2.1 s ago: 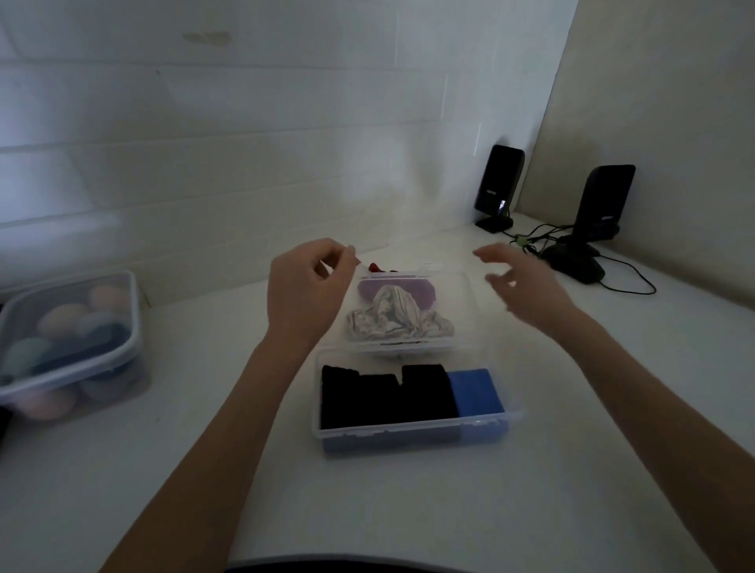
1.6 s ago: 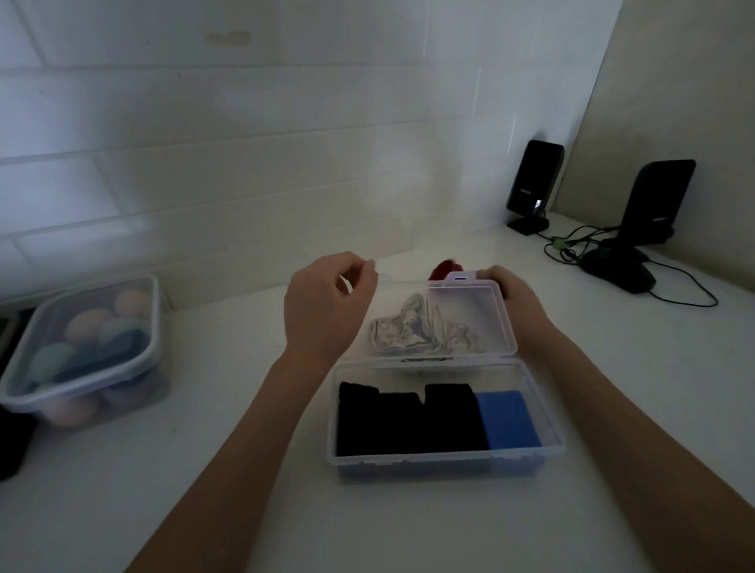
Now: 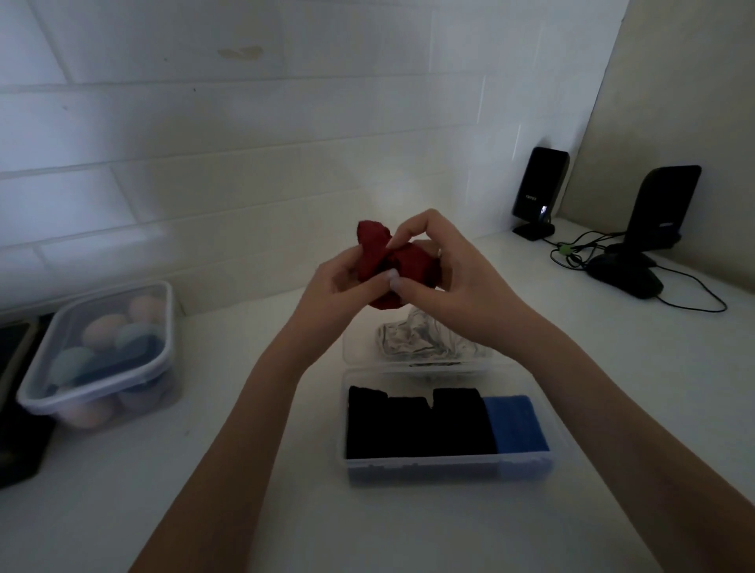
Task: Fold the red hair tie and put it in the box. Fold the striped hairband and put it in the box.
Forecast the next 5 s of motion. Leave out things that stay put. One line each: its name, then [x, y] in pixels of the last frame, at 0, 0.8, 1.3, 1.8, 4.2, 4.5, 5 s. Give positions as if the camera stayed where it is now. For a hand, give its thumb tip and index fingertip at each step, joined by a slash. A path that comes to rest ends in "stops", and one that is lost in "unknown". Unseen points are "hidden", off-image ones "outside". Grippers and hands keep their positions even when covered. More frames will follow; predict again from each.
red hair tie: [392, 265] [389, 277] [409, 363] [401, 429] [402, 436] [410, 436] [408, 440]
striped hairband: [422, 338] [422, 338] [422, 338] [422, 338] [422, 338] [429, 339] [548, 307]
left hand: [397, 275]/[402, 255] [394, 310]/[406, 256] [396, 364]/[410, 329] [389, 419]/[398, 389] [415, 434]/[428, 432] [415, 448]/[426, 418] [429, 423]/[437, 415]
right hand: [391, 274]/[395, 247] [407, 269]/[402, 238] [423, 362]/[407, 333] [403, 433]/[381, 397] [463, 372]/[454, 334] [470, 374]/[460, 334] [564, 267]/[550, 273]

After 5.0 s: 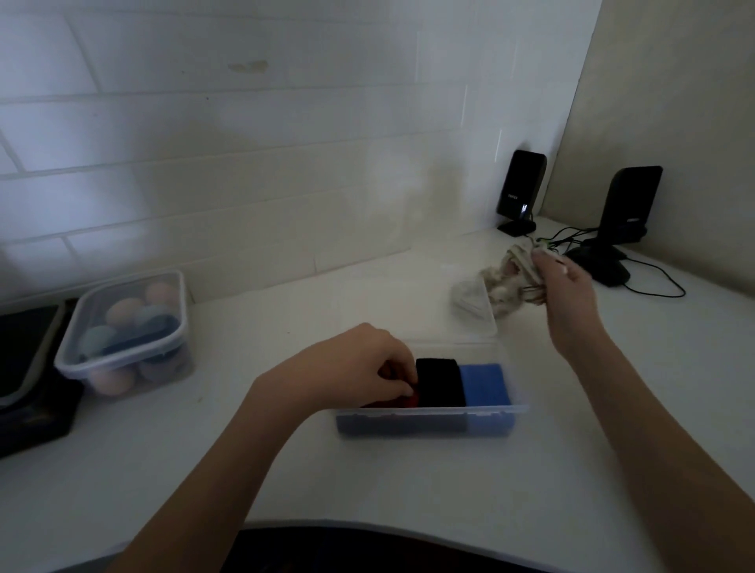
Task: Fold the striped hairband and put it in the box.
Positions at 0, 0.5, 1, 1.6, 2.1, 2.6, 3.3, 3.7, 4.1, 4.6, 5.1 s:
red hair tie: [393, 392] [377, 398] stops
striped hairband: [510, 281] [501, 289] [408, 270] [436, 290] [418, 308] [433, 302] [445, 356] [449, 379] [452, 390] [452, 395] [463, 399]
left hand: [412, 384]/[420, 378] [459, 300]/[441, 241] [349, 225]/[381, 214] [419, 295]/[426, 277] [403, 278]/[432, 271] [422, 303]/[418, 281] [423, 343]/[438, 308] [428, 395]/[436, 335] [431, 396]/[418, 364] [432, 400]/[417, 363] [449, 395]/[451, 365]
right hand: [532, 253]/[519, 258] [504, 193]/[505, 258] [453, 281]/[462, 253] [448, 283]/[430, 246] [425, 261]/[409, 293] [462, 261]/[465, 259] [480, 330]/[448, 304] [470, 377]/[447, 334] [473, 393]/[449, 353] [472, 399]/[460, 371] [477, 392]/[457, 365]

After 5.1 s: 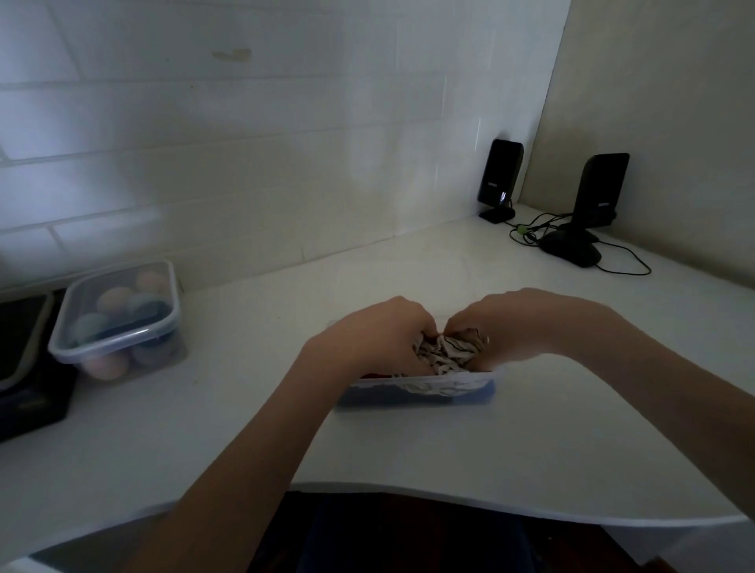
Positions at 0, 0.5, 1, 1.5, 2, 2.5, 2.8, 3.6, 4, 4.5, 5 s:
left hand: [434, 366]/[436, 340] [427, 368]/[432, 334] [425, 369]/[433, 338] [426, 370]/[431, 339] [428, 364]/[441, 334] [399, 368]/[415, 335] [402, 369]/[411, 335] [421, 372]/[415, 337] [413, 372]/[411, 331] [347, 328]/[354, 310] [312, 277]/[352, 301]
right hand: [460, 362]/[442, 339] [476, 378]/[450, 342] [459, 351]/[453, 345] [485, 370]/[453, 340] [487, 365]/[444, 329] [475, 365]/[451, 337] [478, 363]/[455, 342] [465, 380]/[445, 345] [459, 370]/[445, 342] [474, 339]/[466, 323] [454, 313]/[463, 298]

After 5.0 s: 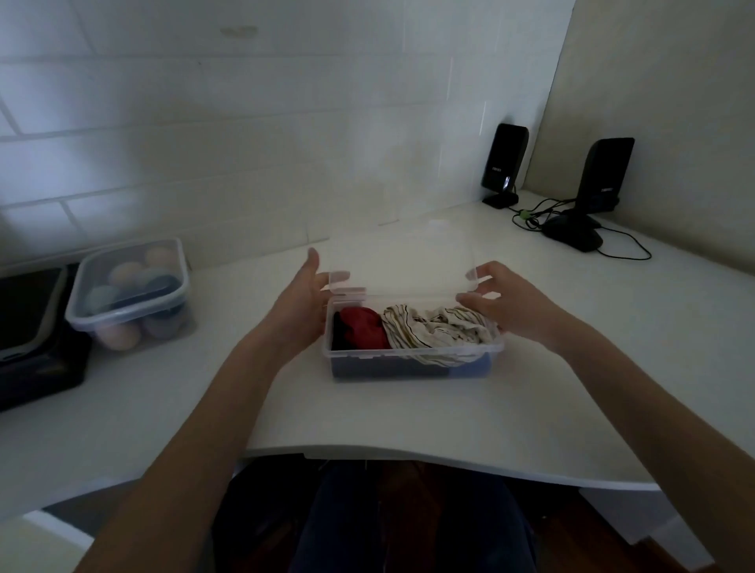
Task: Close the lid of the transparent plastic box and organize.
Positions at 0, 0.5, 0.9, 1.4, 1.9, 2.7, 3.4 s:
red hair tie: [362, 327] [362, 327] [362, 327] [362, 327] [362, 327] [280, 273] [200, 237]
striped hairband: [436, 331] [436, 331] [436, 331] [436, 331] [436, 331] [336, 270] [250, 235]
transparent plastic box with hinged lid: [413, 340] [420, 327] [420, 328] [420, 329] [416, 325] [330, 281] [250, 253]
left hand: [317, 253]/[356, 279] [315, 255]/[350, 299] [379, 320]/[362, 300] [376, 317]/[364, 295] [388, 346]/[381, 296] [366, 315]/[346, 256] [290, 272]/[257, 233]
right hand: [456, 291]/[465, 278] [480, 261]/[469, 288] [463, 298]/[457, 290] [456, 311]/[465, 275] [443, 348]/[442, 294] [371, 283]/[351, 253] [286, 253]/[275, 239]

